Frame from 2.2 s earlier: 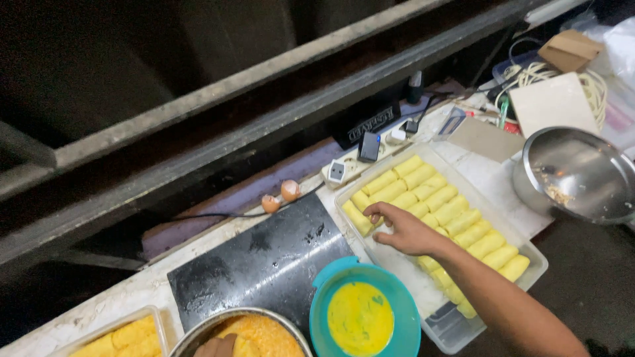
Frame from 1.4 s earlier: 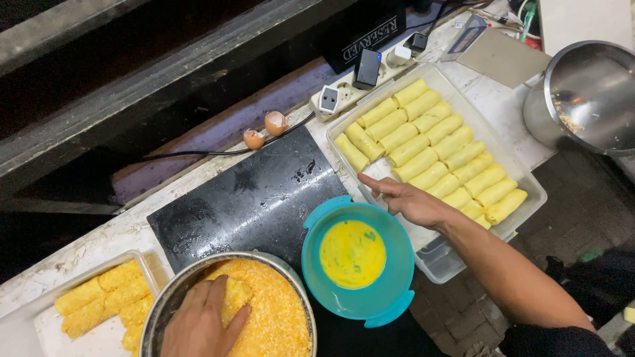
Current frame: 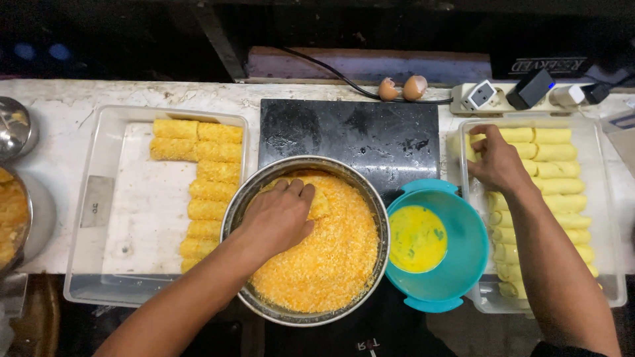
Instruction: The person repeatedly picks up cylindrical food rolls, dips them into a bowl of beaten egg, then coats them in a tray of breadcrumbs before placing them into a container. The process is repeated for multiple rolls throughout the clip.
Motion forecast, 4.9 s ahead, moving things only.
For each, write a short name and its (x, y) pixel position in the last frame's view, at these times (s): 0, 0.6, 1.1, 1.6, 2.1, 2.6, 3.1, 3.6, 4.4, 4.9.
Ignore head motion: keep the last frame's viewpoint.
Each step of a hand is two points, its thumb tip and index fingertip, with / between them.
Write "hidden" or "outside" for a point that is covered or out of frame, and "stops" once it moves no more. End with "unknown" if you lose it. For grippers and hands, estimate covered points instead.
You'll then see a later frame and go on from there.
cylindrical food roll: (314, 202) (320, 219) (318, 218) (157, 177) (165, 173) (165, 168) (171, 168) stops
cylindrical food roll: (470, 149) (479, 144) (479, 147) (481, 175) (473, 200) (461, 239) (412, 242) (411, 236) (405, 229) (467, 245)
left hand: (311, 227)/(308, 191) (323, 234)/(319, 204) (314, 240)/(318, 198) (159, 194)/(148, 168) (168, 192)/(138, 152) (171, 182)/(146, 151) (208, 183)/(186, 154) (325, 217)/(319, 211) (316, 220)/(309, 220) (313, 216)/(305, 217)
right hand: (459, 164)/(473, 135) (465, 177)/(468, 153) (472, 190)/(472, 168) (480, 189)/(475, 161) unknown

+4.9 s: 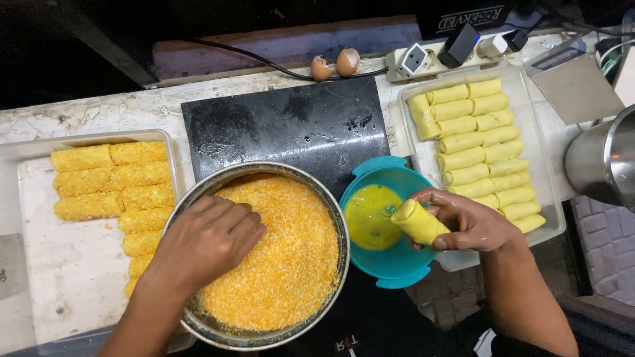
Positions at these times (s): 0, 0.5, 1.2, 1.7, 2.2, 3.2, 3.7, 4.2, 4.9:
cylindrical food roll: (421, 224) (383, 212) (248, 290) (248, 290) (281, 255) (277, 241) (258, 238) (62, 248) (88, 224)
cylindrical food roll: (423, 117) (423, 117) (423, 117) (423, 117) (423, 117) (413, 115) (435, 132) (420, 204) (373, 207)
left hand: (262, 226)/(254, 229) (263, 227)/(256, 226) (278, 193)/(274, 174) (289, 228)/(303, 222) (283, 282)/(283, 232) (281, 226)/(274, 208) (263, 250)/(267, 210) (74, 260)/(70, 222) (106, 230)/(54, 215)
right hand: (434, 249)/(407, 211) (379, 226)/(374, 205) (339, 292)/(330, 290) (409, 233)/(407, 231) (408, 223)/(404, 220) (411, 126)/(416, 108) (431, 129)/(445, 128) (420, 209)/(395, 180) (376, 222)/(383, 200)

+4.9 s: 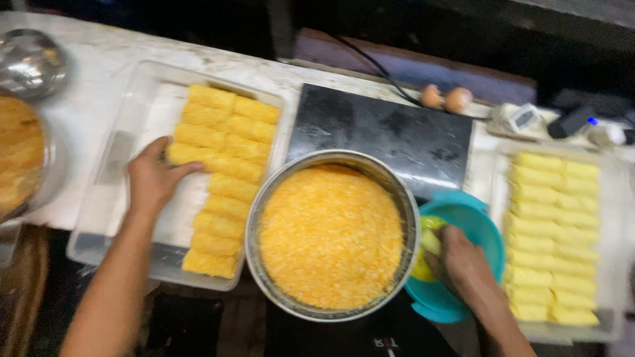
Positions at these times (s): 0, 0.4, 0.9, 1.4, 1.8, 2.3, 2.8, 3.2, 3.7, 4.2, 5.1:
cylindrical food roll: (430, 241) (417, 263) (414, 243) (417, 243) (421, 252) (447, 242) (462, 244) (451, 251) (369, 245) (341, 258) (348, 235)
right hand: (428, 256)/(443, 239) (424, 277)/(432, 249) (429, 265)/(438, 244) (438, 257)/(442, 244) (418, 267)/(436, 249) (447, 274)/(451, 262) (442, 266)/(438, 243) (445, 252)/(454, 235) (401, 290)/(407, 284) (456, 289)/(465, 294) (553, 243)/(563, 238)

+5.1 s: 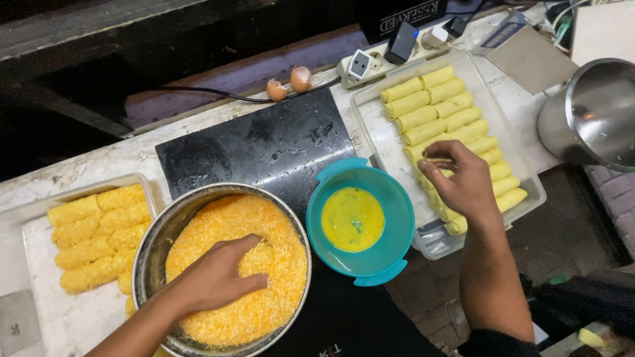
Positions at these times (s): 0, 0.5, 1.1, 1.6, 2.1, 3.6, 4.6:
cylindrical food roll: (255, 260) (241, 249) (203, 243) (95, 311) (94, 298) hidden hidden
cylindrical food roll: (408, 104) (400, 108) (393, 116) (403, 139) (415, 168) (349, 201) hidden
left hand: (267, 276)/(267, 237) (251, 276)/(233, 219) (203, 261)/(199, 222) (93, 327)/(91, 297) (113, 306)/(52, 299) (259, 233)/(259, 224) (264, 231)/(265, 217)
right hand: (424, 162)/(430, 152) (390, 123)/(416, 95) (391, 130)/(395, 104) unknown

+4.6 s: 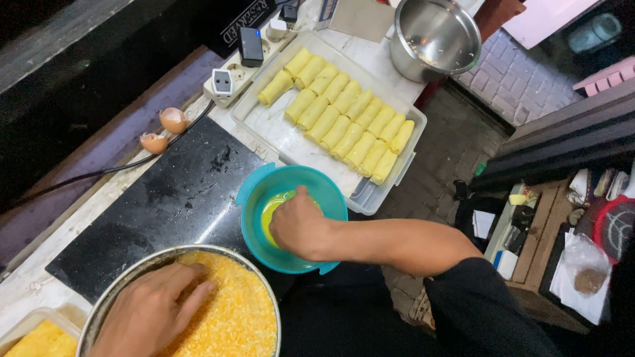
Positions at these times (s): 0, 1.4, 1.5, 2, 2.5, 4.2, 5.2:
cylindrical food roll: hidden (219, 324) (217, 324) (215, 311) (212, 299) outside outside
cylindrical food roll: (300, 105) (300, 105) (300, 105) (300, 105) (300, 105) (316, 175) (279, 218)
left hand: (209, 287)/(204, 274) (192, 264)/(201, 253) (194, 264)/(204, 252) (218, 356)/(236, 313) (233, 308)/(211, 275) outside outside/(124, 349)
right hand: (285, 224)/(291, 231) (258, 356)/(249, 351) (275, 322)/(268, 316) (291, 234)/(289, 232) (305, 111)/(300, 101) (323, 189)/(303, 172) (287, 230)/(279, 213)

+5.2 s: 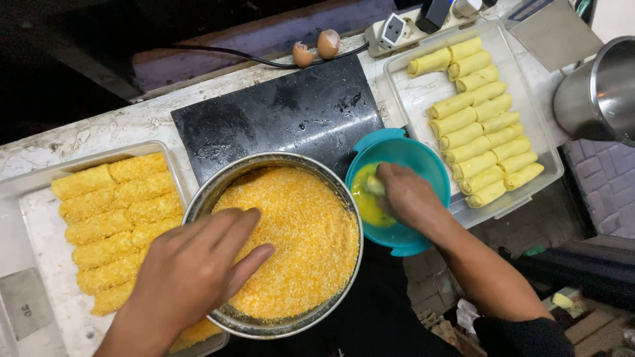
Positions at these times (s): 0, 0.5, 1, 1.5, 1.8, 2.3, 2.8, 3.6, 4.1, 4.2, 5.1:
cylindrical food roll: (375, 185) (371, 187) (379, 182) (390, 176) (398, 179) (282, 246) (282, 251) (289, 245) (294, 240) (295, 239) (110, 259)
cylindrical food roll: (451, 105) (451, 105) (451, 105) (451, 105) (451, 105) (451, 105) (451, 105) (449, 105) (451, 108) (451, 107) (392, 192)
left hand: (268, 245)/(252, 218) (278, 215)/(276, 205) (280, 215)/(280, 204) (281, 214)/(281, 203) (282, 215)/(276, 202) (286, 195)/(293, 172) (311, 224)/(322, 218) (272, 281)/(304, 207) (292, 261)/(308, 219) (295, 262)/(315, 228) (119, 291)/(107, 265)
right hand: (380, 200)/(382, 181) (373, 203)/(375, 179) (392, 192)/(390, 183) (375, 184)/(374, 161) (397, 180)/(397, 164) (320, 293)/(313, 286) (428, 200)/(438, 197) (451, 114)/(445, 90) (456, 119)/(440, 103) (455, 116)/(447, 103) (391, 205)/(389, 179)

